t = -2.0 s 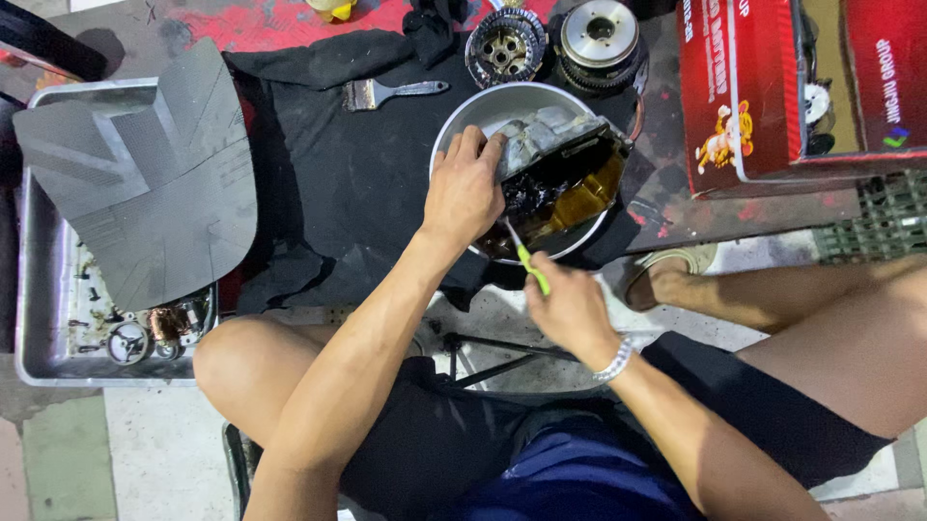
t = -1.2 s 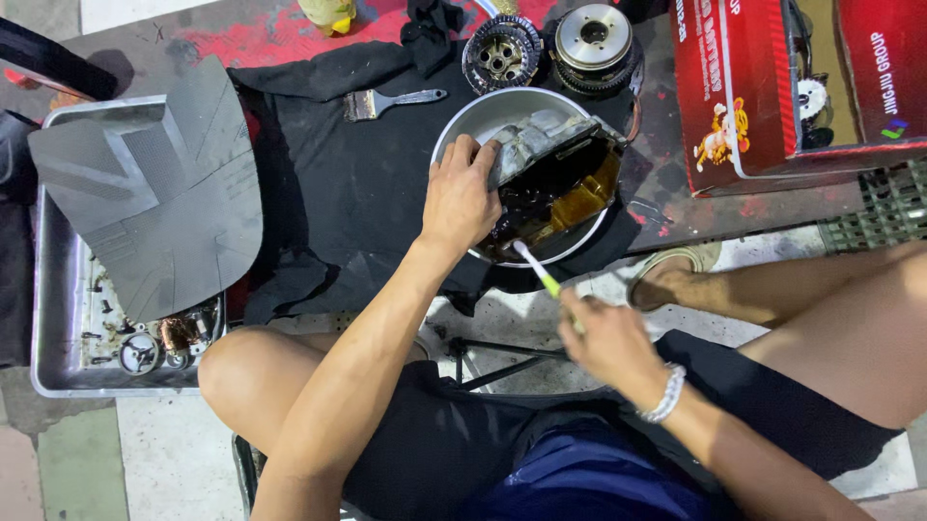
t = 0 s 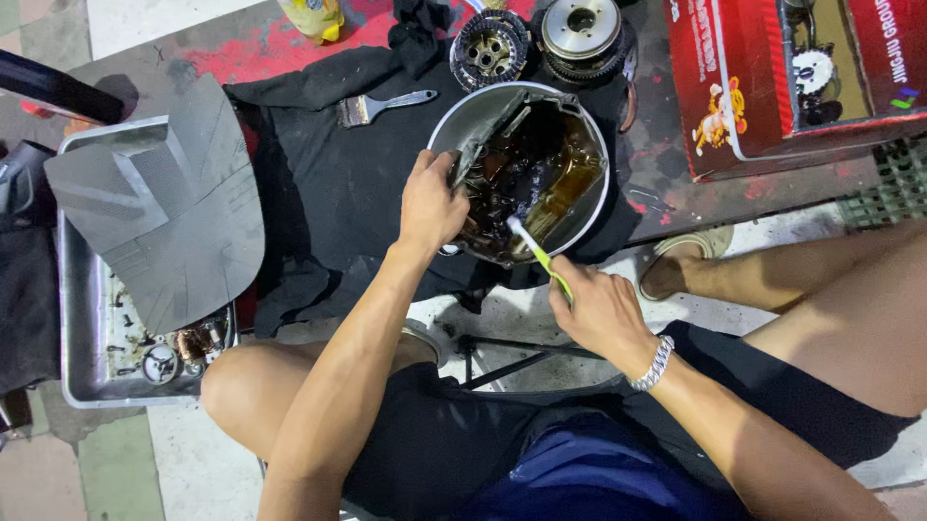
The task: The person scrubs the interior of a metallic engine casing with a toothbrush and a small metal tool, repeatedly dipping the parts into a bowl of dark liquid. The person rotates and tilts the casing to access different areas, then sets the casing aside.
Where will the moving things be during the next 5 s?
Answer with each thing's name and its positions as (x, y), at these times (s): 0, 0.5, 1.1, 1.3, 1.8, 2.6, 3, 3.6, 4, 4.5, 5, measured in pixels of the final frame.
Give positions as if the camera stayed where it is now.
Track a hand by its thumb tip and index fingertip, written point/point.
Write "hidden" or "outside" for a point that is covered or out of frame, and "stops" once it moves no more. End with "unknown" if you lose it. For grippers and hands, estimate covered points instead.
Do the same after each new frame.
oily metal engine casing: (532, 174) (527, 174) (528, 176) (525, 170) (521, 174) (506, 183) (506, 186) (510, 175) (511, 193) (509, 198) (509, 182)
green and white toothbrush: (542, 256) (519, 225) (519, 241) (517, 223) (541, 213) (535, 179) (543, 176) (562, 159) (545, 154) (557, 156) (527, 153)
left hand: (457, 186)/(455, 152) (460, 186)/(452, 155) (459, 185)/(454, 155) (459, 185)/(454, 154) (455, 182)/(450, 162) (453, 193)/(445, 179) (450, 197)/(443, 187) (505, 197)/(506, 156) (502, 191)/(505, 175) (503, 192)/(501, 162) (458, 210)/(453, 192)
right hand: (549, 282)/(551, 268) (527, 236)/(530, 233) (524, 257)/(527, 248) (520, 244)/(526, 238) (545, 231)/(546, 209) (542, 191)/(545, 180) (549, 187)/(561, 175) (575, 172)/(587, 160) (561, 181)/(583, 192) (570, 171)/(592, 179) (539, 160)/(541, 152)

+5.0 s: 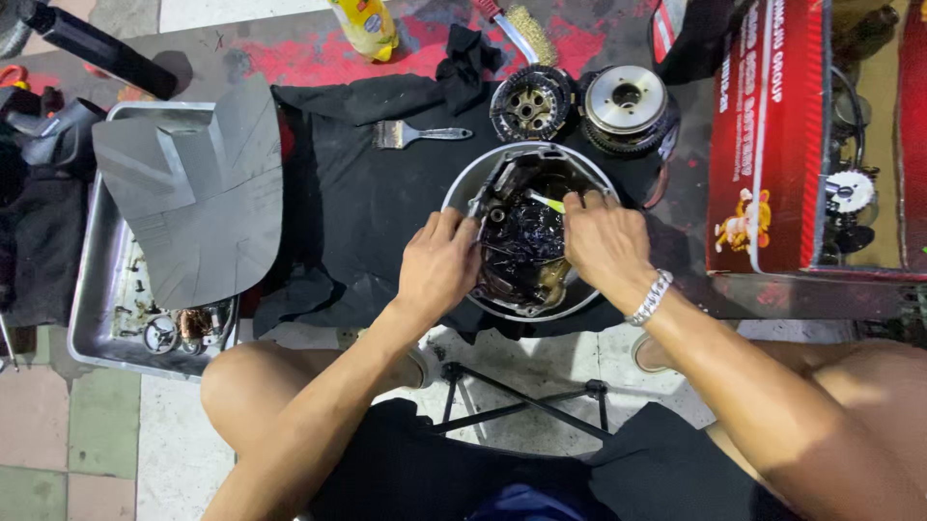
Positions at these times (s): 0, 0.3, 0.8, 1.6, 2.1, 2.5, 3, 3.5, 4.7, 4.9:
green and white toothbrush: (558, 205) (555, 206) (530, 248) (513, 221) (512, 234) (516, 237) (518, 215) (526, 218) (543, 232) (536, 221)
left hand: (476, 249)/(474, 231) (471, 242)/(460, 223) (537, 236)/(524, 232) (502, 247)/(508, 215) (500, 250)/(504, 231) (510, 254)/(510, 249) (505, 234)/(515, 212) (519, 237)/(517, 230) (535, 253)/(534, 250) (522, 245)/(522, 243)
right hand: (569, 215)/(573, 207) (564, 218)/(577, 217) (534, 271)/(557, 269) (580, 221)/(588, 178) (585, 219)/(591, 180) (584, 219)/(590, 178) (584, 221)/(592, 180) (584, 220)/(589, 180) (588, 224)/(593, 191) (590, 227)/(592, 196)

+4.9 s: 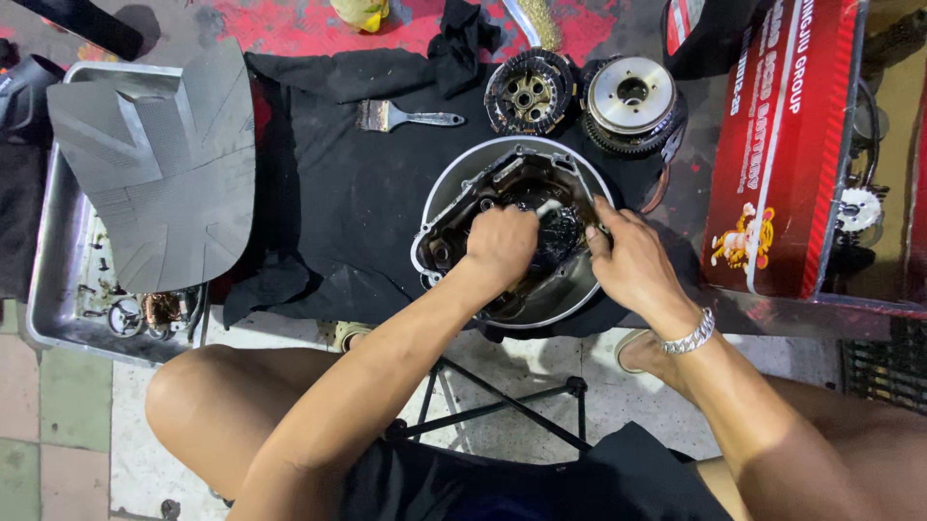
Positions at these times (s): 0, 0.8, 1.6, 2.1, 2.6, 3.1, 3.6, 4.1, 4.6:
oily metal engine casing: (513, 227) (518, 231) (524, 234) (514, 230) (517, 225) (489, 227) (489, 227) (519, 221) (511, 225)
green and white toothbrush: (535, 216) (522, 234) (512, 178) (522, 218) (508, 226) (387, 218) (385, 226) (383, 236) (383, 236)
small gray-handled paintbrush: (404, 117) (404, 117) (404, 117) (404, 117) (404, 117) (409, 108) (407, 149) (520, 196) hidden
left hand: (518, 241)/(518, 238) (517, 249)/(512, 249) (523, 211)/(512, 191) (514, 247)/(508, 242) (491, 257)/(499, 234) (400, 251)/(375, 227) (402, 188)/(360, 125) (530, 202)/(530, 179) (527, 215)/(535, 210)
right hand: (593, 231)/(599, 195) (590, 237)/(596, 202) (592, 234)/(601, 200) (588, 235)/(596, 200) (586, 235)/(602, 194) (447, 129)/(448, 104) (441, 105)/(453, 103) (583, 227)/(601, 211) (587, 219)/(587, 207)

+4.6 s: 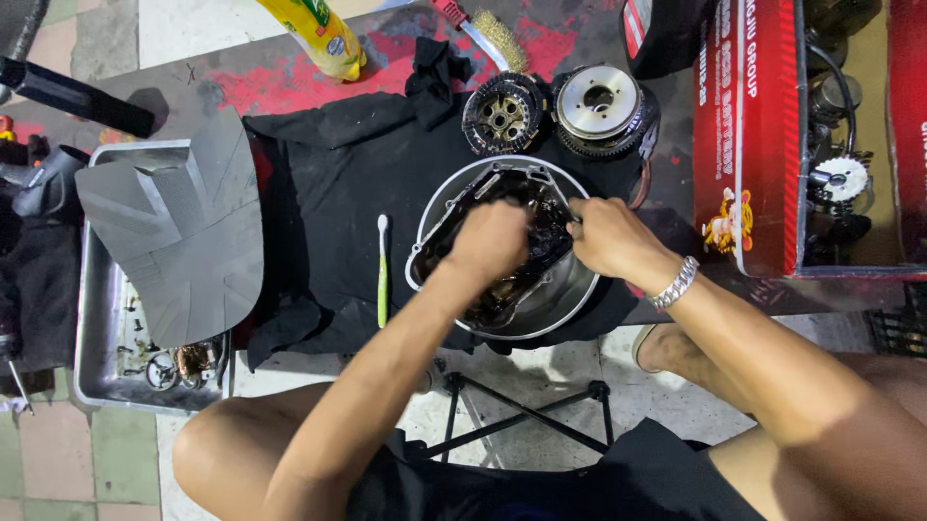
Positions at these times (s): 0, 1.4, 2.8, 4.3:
left hand: (514, 231)/(522, 225) (524, 261)/(538, 244) (523, 248)/(525, 227) (499, 252)/(508, 239)
right hand: (571, 227)/(571, 215) (566, 247)/(572, 227) (564, 247)/(567, 225) (563, 245)/(569, 235)

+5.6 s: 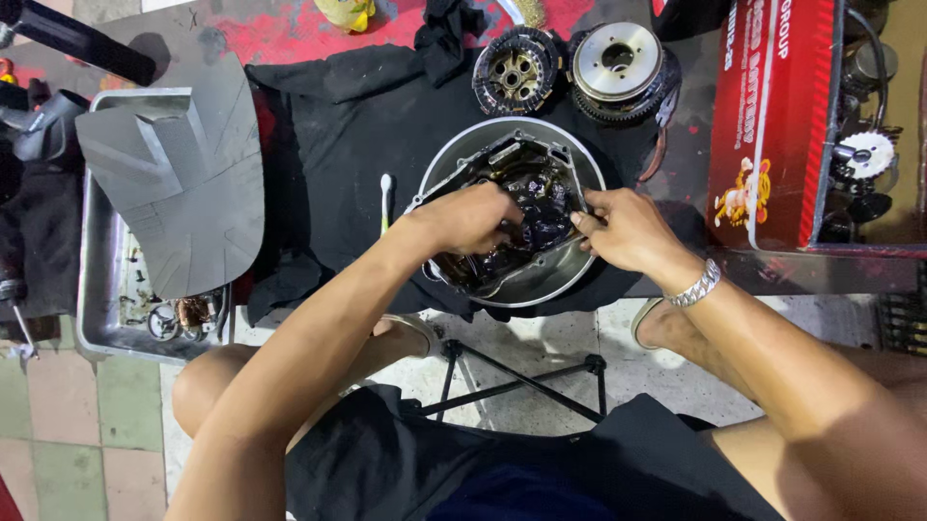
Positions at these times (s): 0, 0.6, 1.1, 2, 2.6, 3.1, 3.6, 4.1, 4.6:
small gray-handled paintbrush: hidden (458, 241) (454, 241) (497, 254) (491, 239) (496, 227) (501, 214) (507, 200) (512, 207)
left hand: (502, 241)/(519, 230) (465, 255)/(479, 242) (466, 258)/(475, 247) (493, 258)/(497, 251) (499, 247)/(494, 239) (478, 256)/(473, 243) (476, 264)/(479, 256) (483, 224)/(500, 186) (428, 238)/(418, 220)
right hand: (575, 218)/(582, 201) (577, 215)/(579, 212) (578, 217)/(581, 209) (572, 219)/(575, 215) (574, 219)/(578, 216) (573, 220)/(576, 206) (576, 219)/(578, 211) (505, 218)/(527, 202) (500, 219)/(506, 207)

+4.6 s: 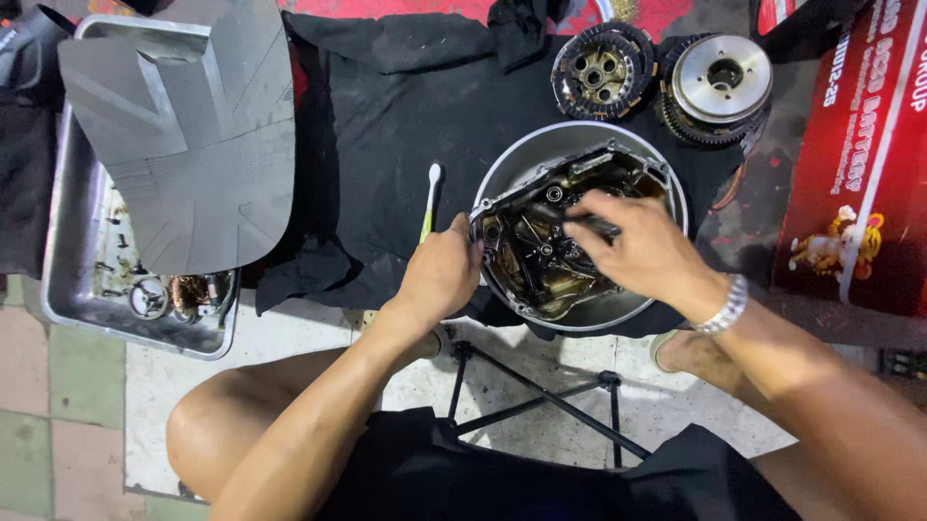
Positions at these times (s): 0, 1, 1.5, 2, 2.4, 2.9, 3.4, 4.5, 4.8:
oily metal engine casing: (569, 229) (578, 230) (585, 231) (586, 238) (585, 238) (577, 236) (584, 238) stops
small gray-handled paintbrush: (591, 221) (571, 229) (566, 227) (568, 251) (573, 232) (642, 221) (592, 231) (568, 234) (556, 237)
left hand: (479, 240)/(465, 216) (475, 234)/(478, 215) (480, 232)/(484, 218) (482, 231)/(487, 218) (484, 231)/(487, 215) (484, 231)/(486, 214) (485, 235)/(487, 214) (482, 231)/(490, 217) (478, 231)/(491, 221)
right hand: (578, 233)/(581, 220) (573, 239)/(580, 224) (553, 226)/(557, 224) (551, 250)/(553, 247) (556, 238)/(553, 237) (624, 223)/(631, 211) (576, 232)/(578, 230) (563, 229)/(556, 230) (565, 243)/(557, 238)

